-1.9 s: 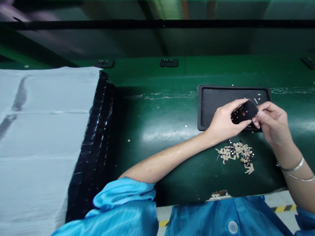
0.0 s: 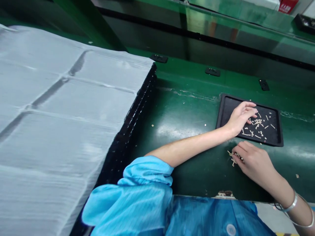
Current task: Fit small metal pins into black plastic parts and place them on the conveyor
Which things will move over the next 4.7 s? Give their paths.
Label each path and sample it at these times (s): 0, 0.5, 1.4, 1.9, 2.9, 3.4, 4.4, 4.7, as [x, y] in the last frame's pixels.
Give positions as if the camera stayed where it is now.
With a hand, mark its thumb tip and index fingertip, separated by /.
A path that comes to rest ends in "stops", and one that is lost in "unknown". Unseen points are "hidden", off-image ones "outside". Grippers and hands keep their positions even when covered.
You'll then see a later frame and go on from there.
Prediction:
small metal pin: hidden [237, 155] [256, 142] [260, 132] [263, 127] [262, 124] [261, 123] [258, 124]
left hand: [257, 109]/[257, 107] [258, 109]/[258, 110] [269, 128]/[255, 132] [270, 122]/[256, 129] [264, 129]/[262, 132] [260, 128]/[260, 133] [259, 125]/[257, 129] [256, 127]/[257, 131]
right hand: [236, 152]/[236, 158] [237, 155]/[238, 159] [254, 143]/[256, 146] [261, 137]/[258, 135] [263, 126]/[264, 127] [264, 127]/[263, 127] [265, 126]/[262, 124] [260, 128]/[258, 127]

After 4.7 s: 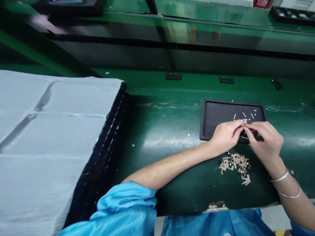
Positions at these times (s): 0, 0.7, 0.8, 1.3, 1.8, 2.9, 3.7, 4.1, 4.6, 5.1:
black plastic part: [173, 76] [173, 76] [173, 76] [173, 76] [173, 76] [192, 79] [244, 118] [243, 126] stops
small metal pin: [244, 125] [244, 122] [245, 121] [244, 124] [245, 132] [246, 127] stops
left hand: [242, 128]/[244, 132] [245, 122]/[240, 127] [246, 122]/[241, 127] [245, 122]/[238, 128] [248, 129]/[237, 133] [197, 83]/[191, 77] [240, 118]/[233, 104] [245, 127]/[236, 122] [245, 130]/[238, 125] [246, 131]/[239, 125]
right hand: [246, 129]/[244, 128] [254, 124]/[251, 122] [250, 126]/[248, 126] [252, 125]/[250, 126] [247, 133]/[247, 133] [250, 128]/[248, 131] [247, 127]/[247, 129] stops

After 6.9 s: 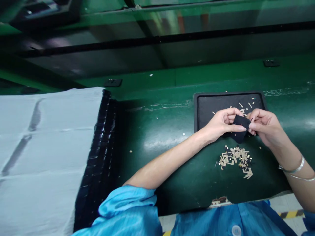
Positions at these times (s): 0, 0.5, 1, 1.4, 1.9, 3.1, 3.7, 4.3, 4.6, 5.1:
black plastic part: [240, 127] [241, 119] [236, 119] [235, 120] [236, 119] [201, 75] stops
left hand: [249, 130]/[242, 118] [252, 130]/[246, 111] [247, 125]/[246, 109] [243, 124]/[247, 112] [250, 126]/[247, 110] [211, 86]/[213, 81] [228, 109]/[235, 111] [229, 108]/[237, 111] [230, 108]/[238, 111] [231, 110]/[237, 111]
right hand: [246, 125]/[251, 124] [245, 122]/[250, 122] [246, 124]/[251, 123] [248, 124]/[251, 123] [242, 124]/[247, 117] [224, 157]/[227, 160] [224, 158]/[224, 161] [223, 161]/[224, 165] [224, 160]/[225, 165] [227, 146]/[227, 149]

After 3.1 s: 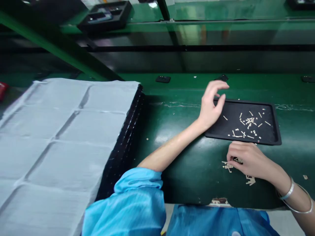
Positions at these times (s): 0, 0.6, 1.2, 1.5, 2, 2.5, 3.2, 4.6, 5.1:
small metal pin: hidden hidden hidden hidden [230, 149] [247, 127] [248, 126] [246, 123] [245, 128]
left hand: [226, 93]/[229, 89] [238, 115]/[245, 118] [239, 115]/[246, 118] [240, 115]/[247, 118] [241, 117]/[247, 118] [253, 125]/[247, 130] [251, 127]/[246, 130] [246, 124]/[248, 128] [244, 128]/[248, 133]
right hand: [228, 160]/[231, 164] [228, 161]/[228, 163] [227, 163]/[227, 168] [228, 162]/[228, 168] [233, 149]/[233, 152] [249, 129]/[248, 128] [247, 128]/[248, 127] [260, 122]/[258, 121] [248, 130]/[247, 130]

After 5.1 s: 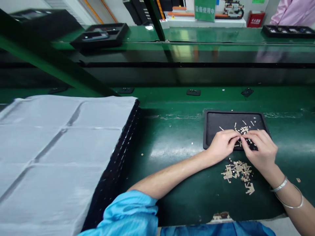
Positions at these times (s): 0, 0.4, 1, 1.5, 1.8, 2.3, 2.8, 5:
left hand: [239, 136]/[244, 140] [240, 137]/[243, 141] [239, 132]/[240, 136] [242, 132]/[236, 139] [244, 134]/[236, 140] [243, 133]/[240, 138] [244, 136]/[240, 136] unknown
right hand: [243, 137]/[243, 138] [244, 137]/[244, 138] [251, 133]/[246, 133] [244, 138]/[242, 138] [243, 139]/[241, 141] [244, 139]/[244, 139] [245, 137]/[244, 132] unknown

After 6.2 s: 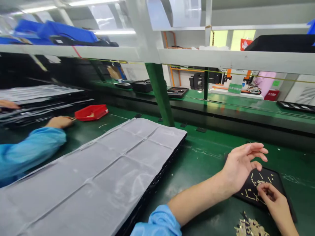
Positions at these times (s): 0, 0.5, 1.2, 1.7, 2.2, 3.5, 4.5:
black plastic part: [201, 129] [201, 129] [205, 129] [208, 129] [253, 152] [262, 176] [261, 179]
small metal pin: hidden [256, 189] [256, 189] [255, 190] [255, 188] [266, 186] [267, 186]
left hand: [252, 148]/[263, 148] [214, 135]/[211, 128] [210, 134]/[206, 127] [211, 129]/[206, 126] [240, 147]/[245, 154] [265, 184]/[260, 183] [265, 189]/[259, 184]
right hand: [256, 189]/[257, 190] [255, 191]/[256, 193] [255, 190]/[256, 193] [255, 190]/[255, 194] [254, 189]/[255, 193] [267, 185]/[268, 188] [267, 187]/[269, 188]

